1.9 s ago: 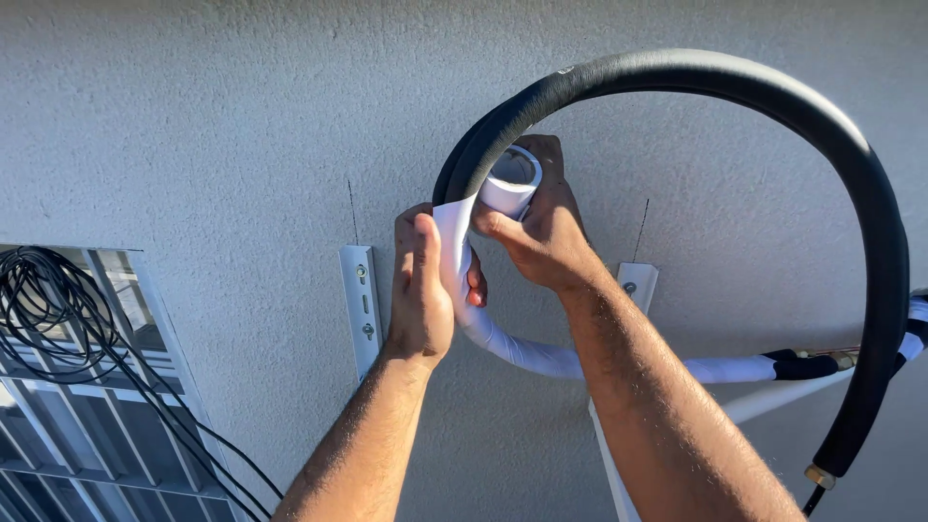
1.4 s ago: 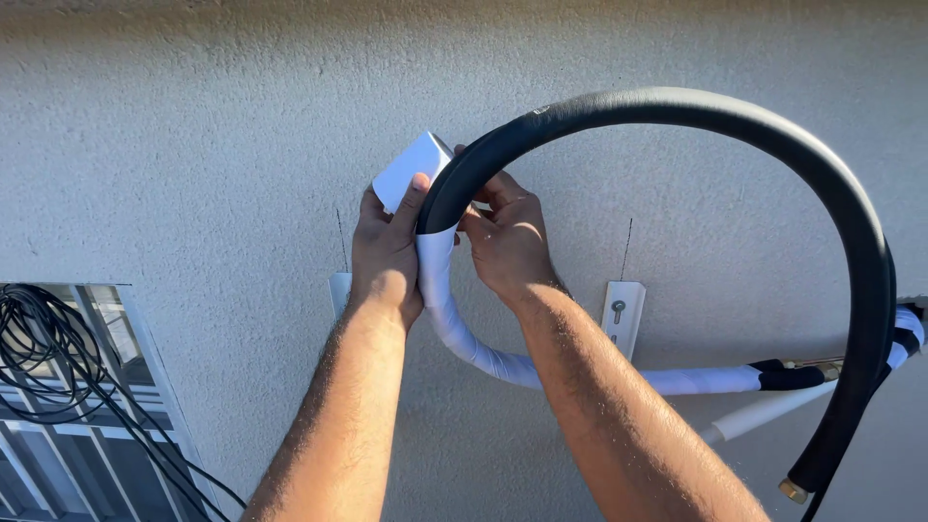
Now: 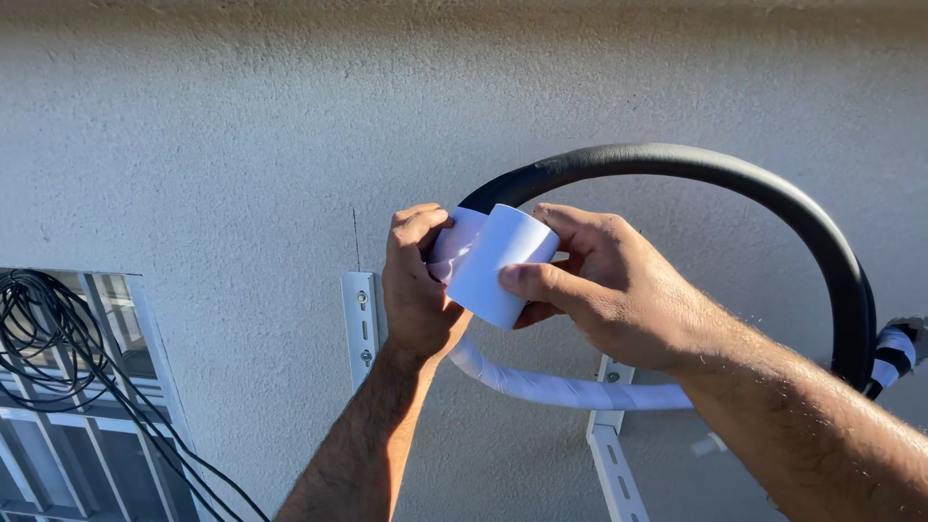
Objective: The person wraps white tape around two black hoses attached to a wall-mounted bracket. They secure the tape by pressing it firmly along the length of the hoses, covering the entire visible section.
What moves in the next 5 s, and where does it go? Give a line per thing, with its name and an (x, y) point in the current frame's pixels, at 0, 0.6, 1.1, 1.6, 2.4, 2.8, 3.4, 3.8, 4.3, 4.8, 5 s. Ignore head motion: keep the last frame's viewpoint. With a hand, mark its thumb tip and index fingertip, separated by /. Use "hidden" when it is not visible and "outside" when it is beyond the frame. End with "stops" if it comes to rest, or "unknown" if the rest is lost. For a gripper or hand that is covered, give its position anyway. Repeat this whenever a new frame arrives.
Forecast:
white tape roll: (502, 265) (589, 302) (535, 175) (493, 103) (557, 206) (609, 293) (542, 156) (593, 72) (592, 114) (614, 185) (629, 276)
pair of black insulated hoses: (594, 162) (591, 176) (620, 145) (646, 119) (634, 147) (620, 176) (622, 162) (627, 115) (604, 160) (715, 193) (613, 187)
left hand: (489, 248)/(431, 217) (486, 276)/(468, 245) (505, 258)/(472, 232) (517, 134)/(472, 105) (550, 215)/(485, 107) (501, 224)/(504, 180) (535, 234)/(492, 170) (588, 81)/(516, 52) (579, 163)/(563, 88) (545, 207)/(544, 131) (534, 210)/(557, 169)
right hand: (501, 271)/(499, 255) (543, 311)/(595, 302) (497, 214)/(519, 164) (539, 177)/(566, 134) (543, 203)/(527, 195) (577, 299)/(569, 287) (527, 198)/(538, 173) (559, 137)/(569, 117) (658, 26)/(705, 19) (641, 156)/(608, 169) (650, 230)/(623, 233)

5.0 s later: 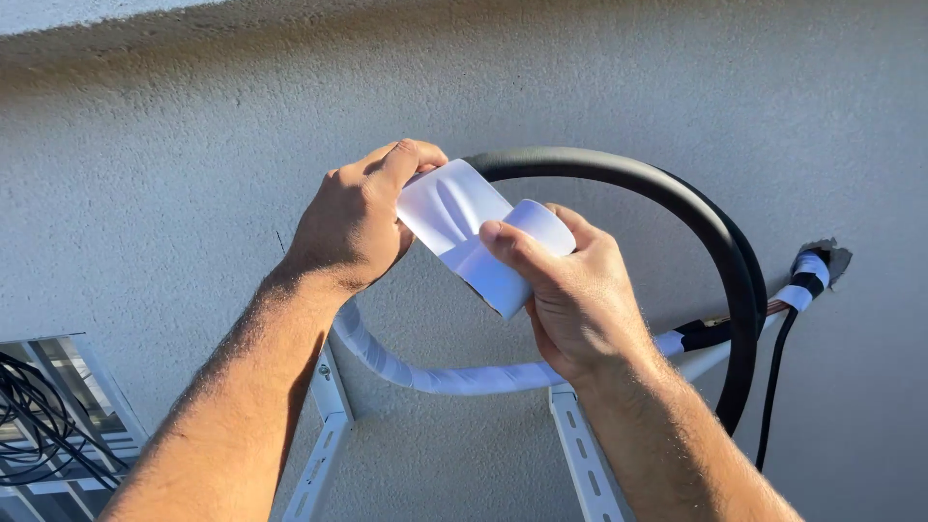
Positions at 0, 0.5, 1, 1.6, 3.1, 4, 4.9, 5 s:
white tape roll: (518, 258) (507, 238) (475, 122) (469, 77) (489, 234) (517, 111) (560, 311) (566, 324)
pair of black insulated hoses: (500, 165) (504, 168) (495, 136) (483, 133) (459, 198) (486, 170) (481, 192) (479, 194)
left hand: (425, 202)/(436, 155) (411, 209)/(441, 181) (430, 122)/(400, 152) (473, 110)/(448, 33) (436, 211)/(437, 203) (486, 147)/(498, 69) (458, 182)/(454, 186) (462, 184)/(459, 189)
right hand: (522, 208)/(511, 213) (481, 229)/(507, 228) (452, 157)/(469, 119) (442, 127)/(453, 94) (480, 230)/(487, 218) (512, 178)/(527, 163) (554, 293)/(541, 286) (557, 307)/(546, 294)

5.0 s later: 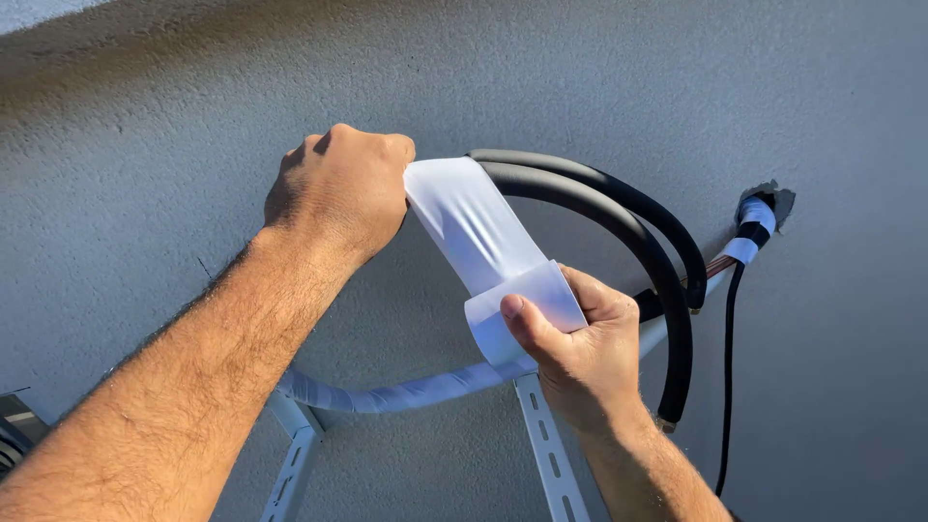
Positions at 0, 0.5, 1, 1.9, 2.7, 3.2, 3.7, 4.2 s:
white tape roll: (525, 312) (476, 135) (509, 92) (539, 288) (528, 131) (562, 112) (568, 235) (556, 315)
pair of black insulated hoses: (413, 177) (414, 186) (479, 158) (475, 181) (487, 179) (514, 166) (529, 153) (430, 171)
left hand: (388, 169)/(390, 175) (443, 219)/(382, 209) (519, 115)/(469, 56) (454, 171)/(454, 155) (490, 175)/(431, 188) (554, 145)/(535, 101) (546, 218)/(535, 224) (484, 166)/(473, 164)
right hand: (506, 296)/(501, 279) (453, 193)/(460, 180) (489, 144)/(498, 122) (542, 264)/(521, 264) (525, 176)/(534, 153) (525, 159)/(537, 134) (613, 238)/(560, 221) (567, 289)/(544, 275)

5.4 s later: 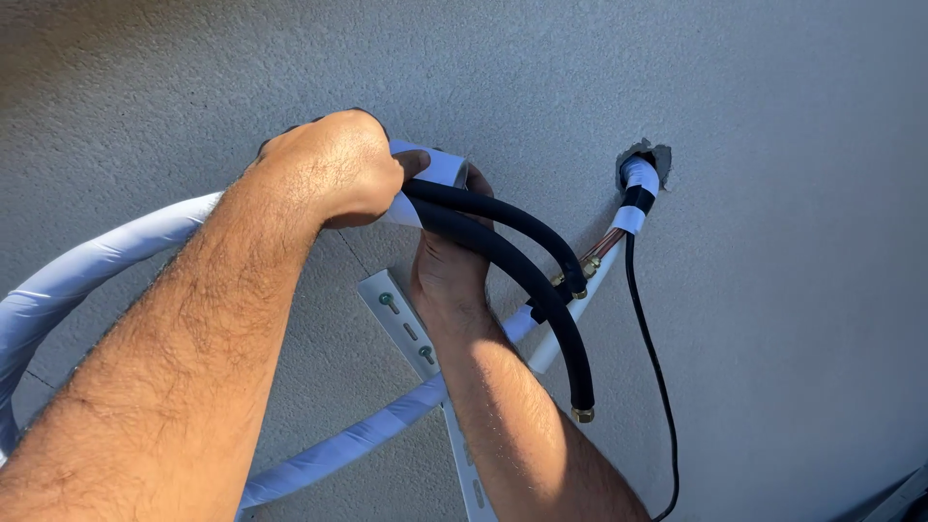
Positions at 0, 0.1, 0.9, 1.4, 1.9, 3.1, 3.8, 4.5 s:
white tape roll: (429, 164) (429, 156) (461, 284) (427, 363) (410, 265) (471, 269) (456, 306) (458, 289)
pair of black insulated hoses: (218, 215) (215, 211) (304, 214) (243, 240) (221, 267) (222, 255) (245, 231) (176, 244)
left hand: (390, 170)/(363, 178) (392, 171)/(371, 171) (403, 327)/(406, 331) (388, 229)/(383, 226) (362, 252)/(366, 248) (415, 260)/(441, 246) (466, 290)/(395, 270) (461, 266)/(428, 269)
right hand: (418, 196)/(459, 158) (421, 192)/(453, 160) (515, 259)/(441, 259) (438, 337)/(419, 321) (432, 264)/(450, 233) (512, 297)/(445, 269) (517, 283)/(455, 288) (440, 278)/(434, 222)

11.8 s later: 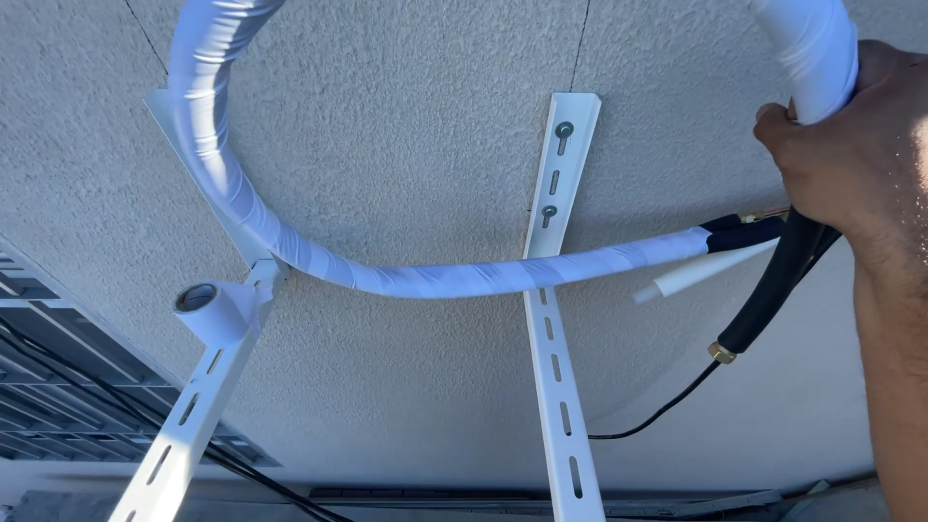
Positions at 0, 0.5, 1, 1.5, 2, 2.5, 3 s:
pair of black insulated hoses: (790, 22) outside outside outside outside outside outside
black electrical tape roll: hidden (676, 248) (690, 171) (716, 170) (730, 184) (707, 169) (739, 185)
right hand: (763, 124)/(811, 102) (766, 124)/(879, 61) (782, 152)/(821, 142) (754, 184)/(768, 149) (781, 194)/(778, 158) (798, 180)/(789, 152) (810, 148)/(827, 127)

